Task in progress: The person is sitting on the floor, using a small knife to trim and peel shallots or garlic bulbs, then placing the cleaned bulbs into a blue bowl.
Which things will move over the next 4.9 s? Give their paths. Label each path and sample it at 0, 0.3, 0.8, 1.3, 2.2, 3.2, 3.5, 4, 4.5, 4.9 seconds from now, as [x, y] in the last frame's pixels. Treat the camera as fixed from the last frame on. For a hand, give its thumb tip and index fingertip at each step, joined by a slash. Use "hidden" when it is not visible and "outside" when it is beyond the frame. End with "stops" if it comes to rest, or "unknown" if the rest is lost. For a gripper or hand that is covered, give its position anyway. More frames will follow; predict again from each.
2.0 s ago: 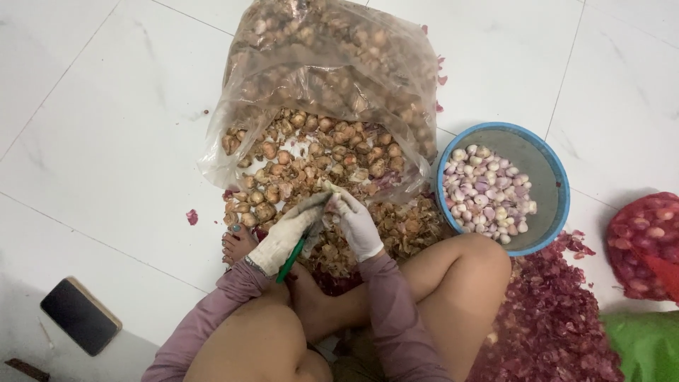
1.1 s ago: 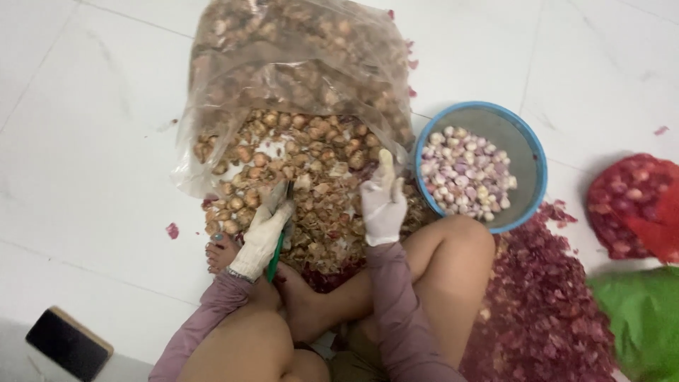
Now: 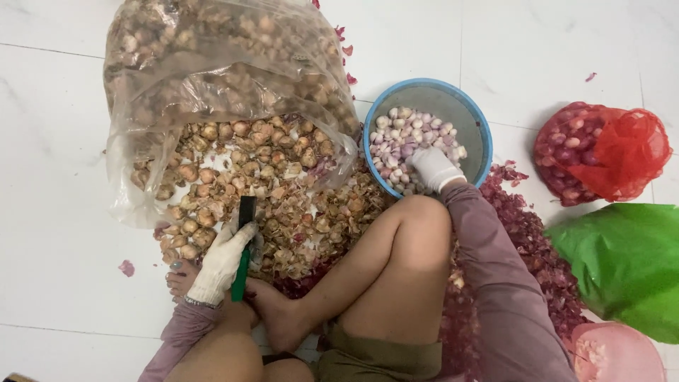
green-handled knife: [243, 248] [241, 249] [240, 248] [255, 247] [259, 248] [250, 244] [253, 251] [257, 261] [258, 244] [252, 253]
whitish shallot with loose skin: hidden hidden [438, 146] [314, 191] [285, 203] [269, 216] [260, 201] [273, 207] [272, 217] [356, 146]
left hand: [254, 225]/[253, 224] [249, 226]/[248, 224] [244, 226]/[244, 221] [268, 231]/[271, 199] [286, 227]/[276, 198] [238, 210]/[251, 221] [248, 213]/[254, 209] [273, 230]/[267, 201] [270, 215]/[267, 204] [252, 213]/[251, 210]
right hand: [419, 167]/[415, 164] [413, 171]/[414, 169] [431, 144]/[433, 143] [319, 200]/[315, 180] [287, 206]/[286, 199] [276, 213]/[263, 200] [279, 212]/[262, 191] [278, 208]/[276, 197] [271, 219]/[270, 208] [336, 176]/[333, 161]

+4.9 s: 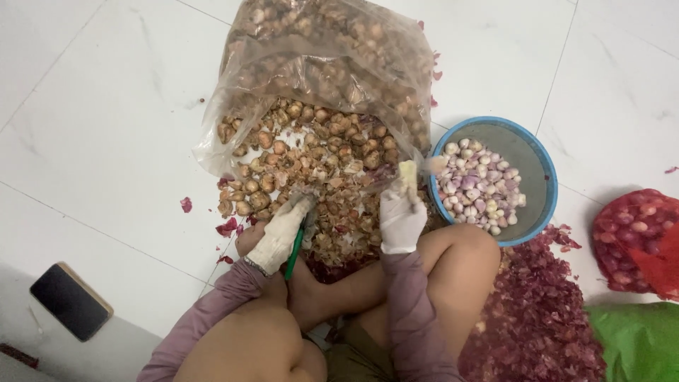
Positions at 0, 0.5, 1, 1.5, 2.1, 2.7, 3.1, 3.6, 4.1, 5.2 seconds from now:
green-handled knife: [299, 233] [297, 230] [302, 224] [307, 233] [315, 230] [309, 238] [309, 235] [305, 238] [308, 229] [315, 230]
tan shallot: hidden [327, 198] [333, 199] [337, 199] [344, 199] [338, 209] [336, 201] [338, 200] [340, 204] [345, 196]
left hand: [312, 197]/[309, 194] [308, 199]/[296, 179] [314, 207]/[310, 190] [320, 219]/[326, 192] [330, 226]/[335, 193] [325, 209]/[329, 208] [319, 206]/[325, 196] [327, 213]/[318, 177] [329, 216]/[329, 188] [332, 227]/[332, 188]
right hand: [406, 187]/[408, 172] [324, 215]/[318, 201] [331, 200]/[330, 184] [346, 197]/[340, 189] [343, 200]/[344, 200] [341, 207]/[339, 209] [339, 201]/[333, 194] [340, 201]/[334, 185] [335, 206]/[336, 200] [345, 199]/[344, 188]

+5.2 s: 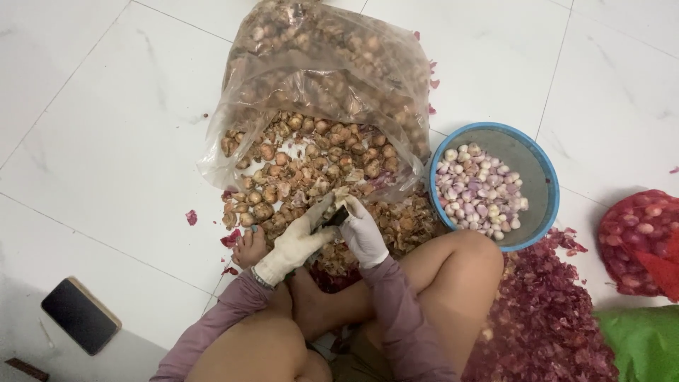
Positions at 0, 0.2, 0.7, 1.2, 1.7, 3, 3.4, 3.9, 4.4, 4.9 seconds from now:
green-handled knife: [315, 238] [316, 235] [305, 239] [314, 236] [312, 234] [305, 251] [307, 252] [298, 240] [312, 242] [308, 243]
tan shallot: [344, 203] [344, 203] [329, 209] [341, 210] [343, 211] hidden hidden hidden hidden hidden
left hand: [332, 234]/[331, 195] [335, 225]/[328, 192] [308, 208]/[312, 202] [338, 230]/[334, 198] [334, 226]/[333, 201] [330, 225]/[324, 202] [324, 224]/[329, 200] [305, 203]/[308, 212] [336, 226]/[330, 198] [320, 212]/[322, 207]
right hand: [344, 206]/[343, 195] [341, 212]/[341, 202] [336, 212]/[328, 195] [347, 213]/[340, 197] [345, 211]/[337, 195] [332, 220]/[332, 188] [339, 209]/[335, 202] [343, 208]/[340, 196] [343, 212]/[344, 209] [336, 212]/[337, 213]

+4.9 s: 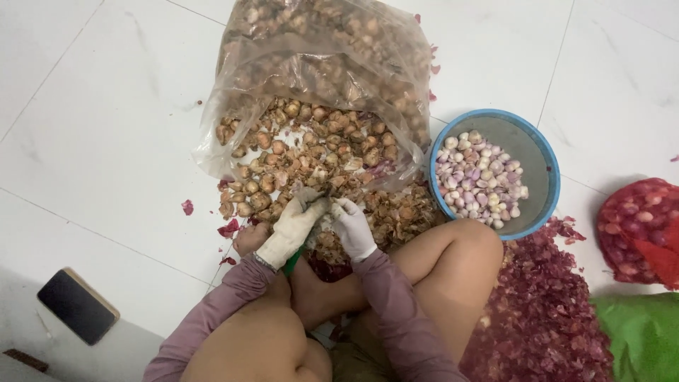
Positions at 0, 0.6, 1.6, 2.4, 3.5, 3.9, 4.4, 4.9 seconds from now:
green-handled knife: [306, 233] [304, 232] [305, 233] [303, 236] [303, 236] [291, 230] [301, 232] [295, 231]
left hand: [317, 203]/[320, 198] [309, 197]/[313, 196] [322, 212]/[324, 190] [317, 206]/[321, 192] [313, 203]/[316, 199] [301, 189]/[300, 188] [320, 213]/[316, 185] [311, 206]/[306, 186]
right hand: [334, 203]/[335, 203] [328, 204]/[324, 195] [331, 205]/[327, 197] [333, 203]/[332, 195] [325, 206]/[322, 195] [326, 216]/[326, 186] [328, 213]/[329, 190] [341, 208]/[340, 179]

